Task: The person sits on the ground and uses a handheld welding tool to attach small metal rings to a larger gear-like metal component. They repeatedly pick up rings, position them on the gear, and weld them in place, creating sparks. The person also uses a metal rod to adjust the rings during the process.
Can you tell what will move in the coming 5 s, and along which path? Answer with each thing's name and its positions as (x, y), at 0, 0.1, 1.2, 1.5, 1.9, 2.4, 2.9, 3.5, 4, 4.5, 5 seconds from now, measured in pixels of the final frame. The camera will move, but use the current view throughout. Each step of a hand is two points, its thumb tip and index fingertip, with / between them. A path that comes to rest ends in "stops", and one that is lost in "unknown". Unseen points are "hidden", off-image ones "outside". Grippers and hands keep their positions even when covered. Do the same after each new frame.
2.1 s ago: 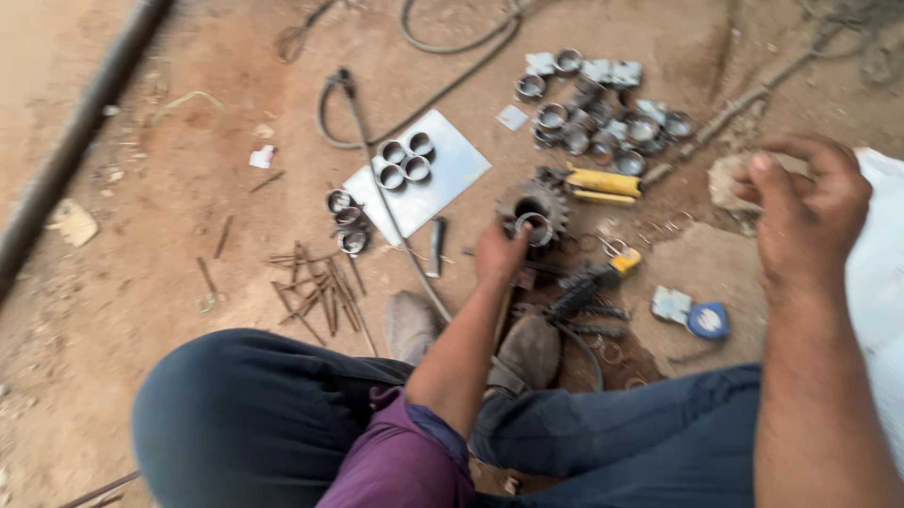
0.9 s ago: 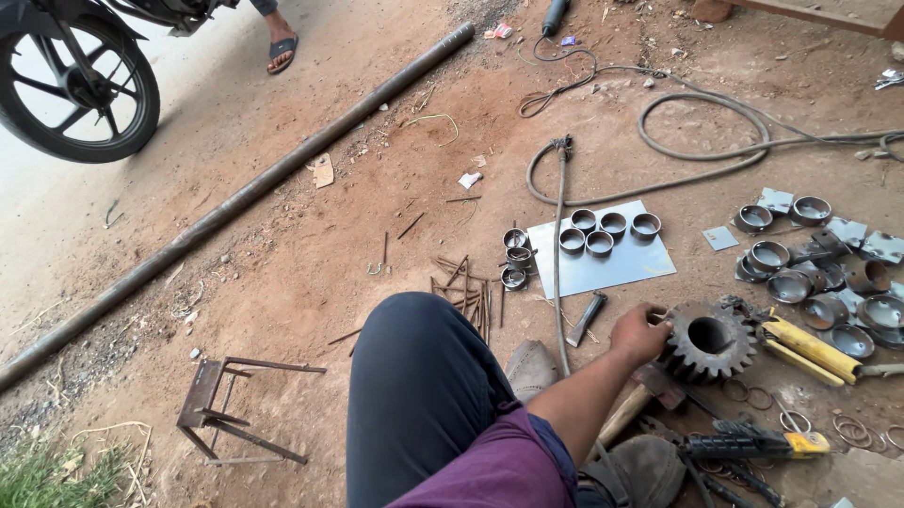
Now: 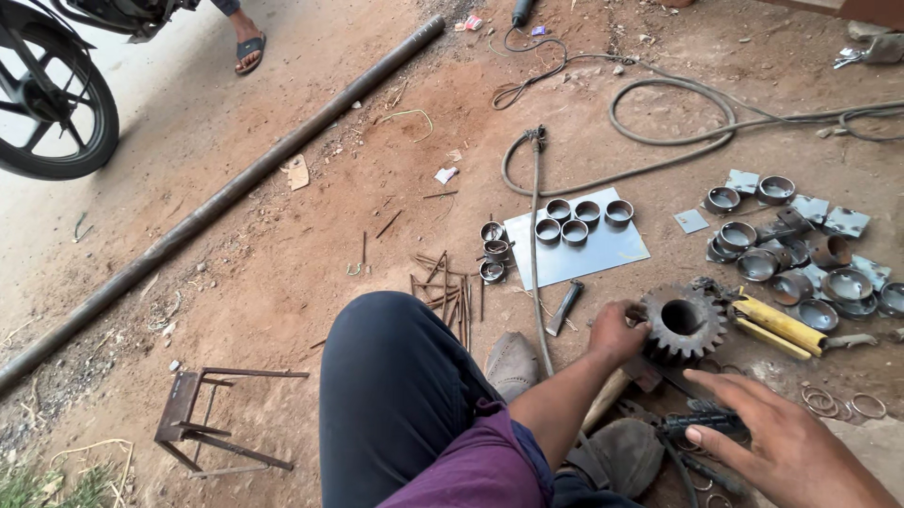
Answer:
steel cup with square base plate: (847, 286) (847, 286) (847, 286) (847, 286) (789, 259) (688, 345) (692, 355) (720, 352) stops
left hand: (650, 325)/(642, 311) (649, 325)/(640, 306) (649, 341)/(616, 320) (649, 339)/(617, 321) (650, 334)/(619, 319) (632, 347)/(622, 325) (567, 328)/(567, 319) (523, 321)/(521, 316) (457, 336)/(449, 325) (462, 335)/(456, 328) (456, 334)/(448, 334)
right hand: (694, 431)/(704, 376) (693, 429)/(701, 374) (773, 329)/(799, 310) (753, 313)/(792, 294) (773, 284)/(801, 260) (686, 366)/(685, 335) (715, 355)/(711, 335) (750, 348)/(750, 327) (745, 337)/(745, 319) stops

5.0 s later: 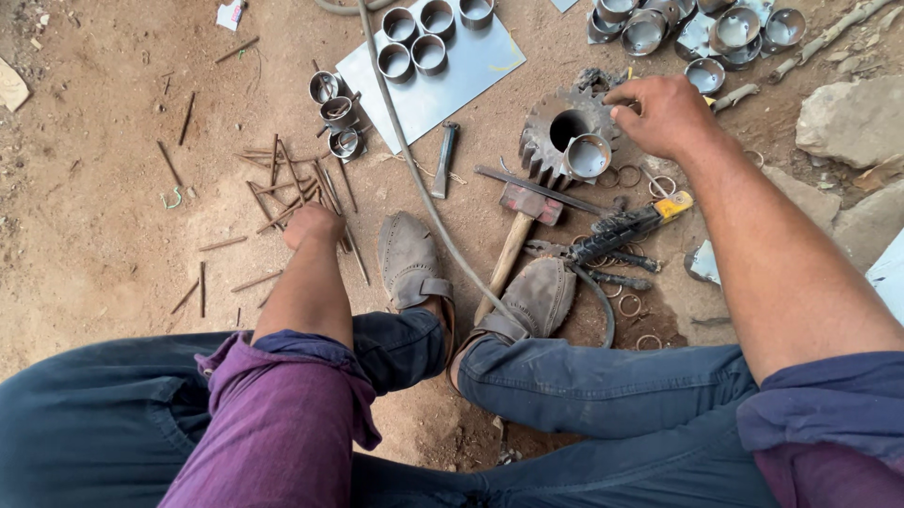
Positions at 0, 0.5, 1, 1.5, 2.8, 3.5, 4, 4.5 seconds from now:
steel cup with square base plate: (588, 157) (588, 157) (588, 157) (589, 149) (552, 146) (546, 156) (524, 179) (531, 175)
short rusty metal rod: hidden hidden hidden hidden (459, 68) (440, 132) (454, 145) (423, 171)
left hand: (323, 219)/(317, 221) (321, 217)/(319, 217) (334, 226)/(321, 221) (343, 235)/(325, 232) (406, 59)/(418, 78) (383, 111)/(388, 113) (394, 113)/(388, 118) (367, 148)/(358, 159)
right hand: (613, 117)/(608, 101) (610, 118)/(609, 100) (609, 116)/(606, 97) (586, 153)/(593, 106) (548, 172)/(559, 132) (543, 166)/(562, 107) (537, 201)/(530, 149) (540, 200)/(532, 148)

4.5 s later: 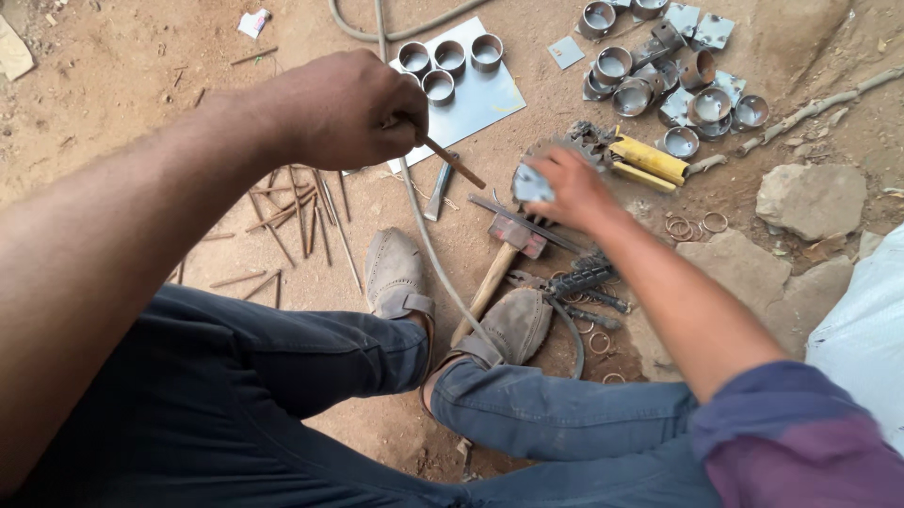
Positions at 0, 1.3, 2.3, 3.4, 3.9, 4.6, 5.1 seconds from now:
steel cup with square base plate: (533, 182) (565, 175) (569, 181) (568, 182) (572, 182) (573, 190) (573, 190)
short rusty metal rod: (449, 158) (526, 189) (525, 191) (526, 199) (528, 189) (535, 183) (543, 188)
left hand: (405, 130)/(393, 140) (503, 196)/(507, 194) (500, 196)/(502, 198) (497, 220)/(510, 217) (504, 197)/(510, 192) (517, 189)/(519, 183) (528, 192)/(529, 186)
right hand: (531, 211)/(529, 164) (558, 202)/(570, 146) (568, 203)/(572, 160) (566, 207)/(569, 163) (576, 194)/(580, 153) (608, 218)/(605, 210) (631, 165)/(631, 158)

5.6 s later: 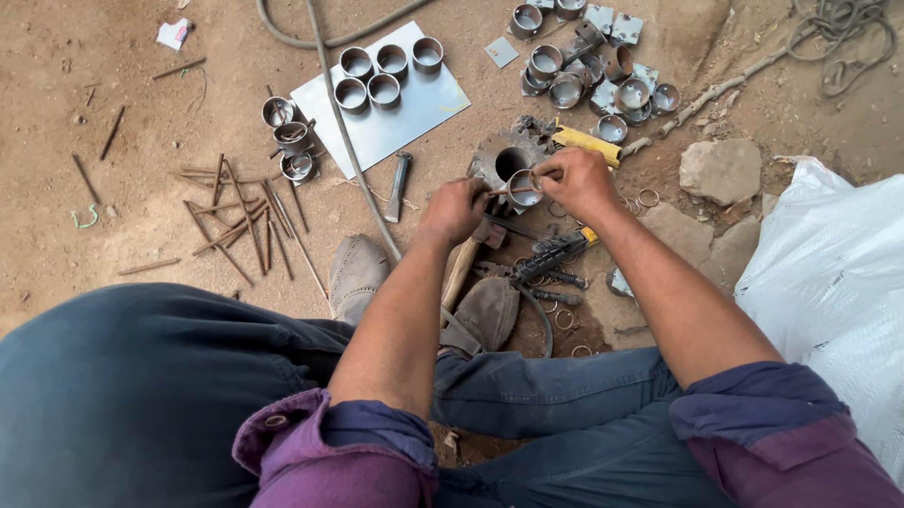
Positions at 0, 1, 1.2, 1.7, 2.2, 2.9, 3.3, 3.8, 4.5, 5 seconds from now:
steel cup with square base plate: (525, 189) (525, 189) (525, 189) (525, 189) (526, 188) (525, 185) (525, 186) (561, 159) (792, 123) (818, 146)
short rusty metal rod: (500, 192) (501, 195) (501, 195) (507, 193) (512, 192) (513, 189) (515, 190) (551, 161) (811, 121) (835, 146)
small thin wire ring: (523, 183) (518, 188) (522, 191) (522, 191) (522, 191) (522, 191) (522, 191) (562, 163) (812, 150) (858, 186)
left hand: (486, 198)/(487, 191) (483, 197)/(481, 191) (484, 197)/(482, 192) (487, 196)/(486, 191) (488, 195)/(482, 192) (487, 189)/(485, 189) (487, 189)/(483, 188) (528, 155)/(524, 165) (786, 150)/(765, 100) (816, 190)/(807, 127)
right hand: (544, 181)/(539, 172) (534, 184)/(527, 176) (547, 185)/(538, 160) (532, 216)/(531, 168) (535, 213)/(532, 168) (534, 212)/(531, 166) (533, 212)/(531, 167) (568, 186)/(578, 132) (803, 191)/outside (833, 222)/outside

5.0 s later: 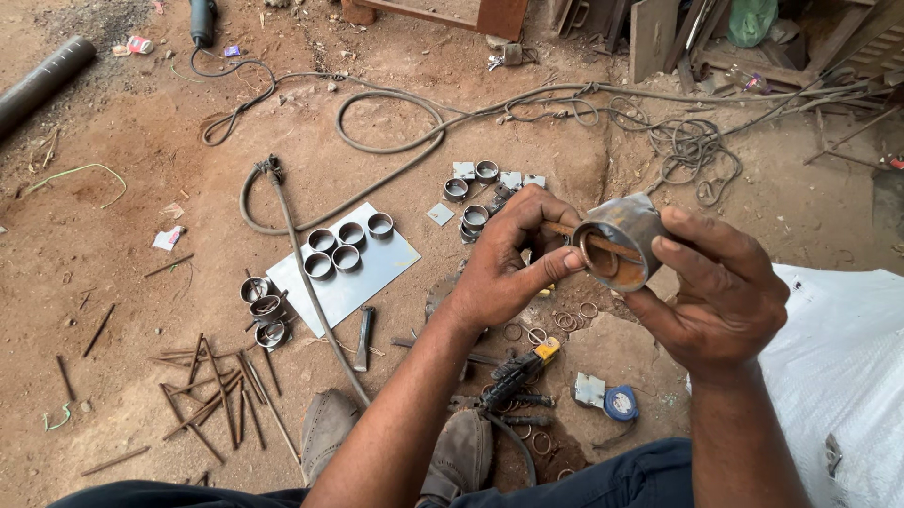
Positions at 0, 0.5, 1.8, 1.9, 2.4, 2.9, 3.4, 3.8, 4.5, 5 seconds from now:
steel cup with square base plate: (619, 243) (629, 251) (676, 217) (679, 216) (678, 220) (663, 216) (664, 213) (657, 215) (655, 225) (648, 225)
short rusty metal rod: (589, 238) (578, 237) (640, 226) (643, 225) (650, 227) (647, 215) (648, 212) (631, 222) (633, 238) (625, 236)
small thin wire ring: (599, 255) (607, 264) (652, 238) (655, 236) (670, 224) (652, 218) (641, 225) (634, 230) (628, 245) (623, 246)
left hand: (585, 262)/(578, 232) (595, 273)/(589, 234) (641, 254)/(608, 221) (646, 254)/(607, 219) (636, 231)/(614, 218) (603, 217)/(607, 218) (602, 223)/(610, 211) (597, 225)/(607, 214) (590, 232)/(603, 221) (582, 231)/(598, 226)
right hand: (620, 281)/(655, 251) (640, 295)/(670, 268) (674, 252)/(686, 247) (680, 247)/(685, 249) (695, 233)/(692, 233) (672, 232)/(678, 225) (661, 242)/(672, 233) (637, 257)/(652, 247) (634, 270)/(649, 261) (632, 265)/(645, 259)

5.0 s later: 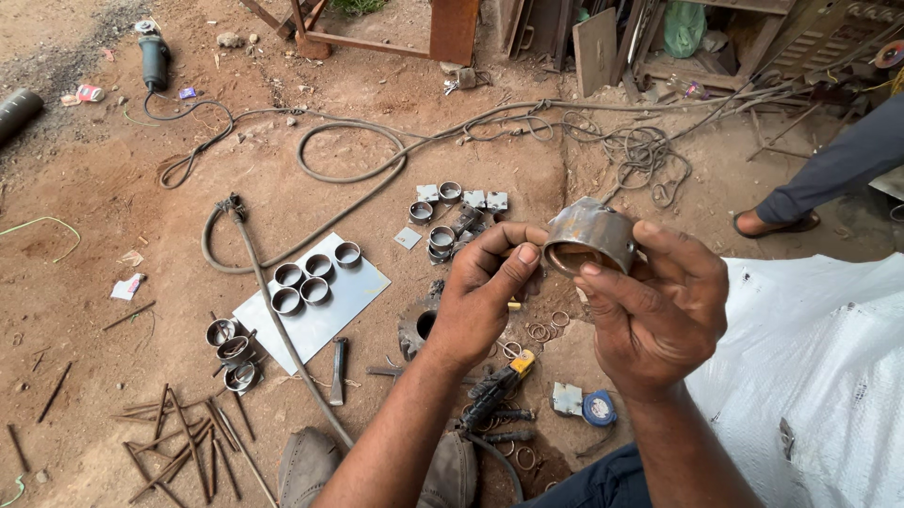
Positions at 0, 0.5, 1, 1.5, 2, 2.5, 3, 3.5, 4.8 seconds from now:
steel cup with square base plate: (589, 240) (582, 239) (587, 235) (590, 235) (588, 231) (575, 228) (538, 236) (501, 254) (433, 343)
short rusty metal rod: (573, 253) (570, 250) (575, 245) (579, 245) (579, 237) (567, 238) (520, 242) hidden (429, 348)
left hand: (533, 251)/(548, 245) (530, 253)/(545, 249) (532, 253)/(536, 249) (535, 252)/(543, 252) (536, 255)/(540, 245) (523, 250)/(531, 248) (505, 261)/(492, 248) (471, 278)/(471, 267) (423, 362)/(416, 357)
right hand: (580, 279)/(590, 272) (573, 279)/(584, 269) (579, 276)/(593, 265) (585, 274)/(599, 262) (584, 261)/(600, 250) (566, 261)/(580, 249) (532, 251)/(537, 245) (500, 264)/(505, 260) (442, 376)/(438, 356)

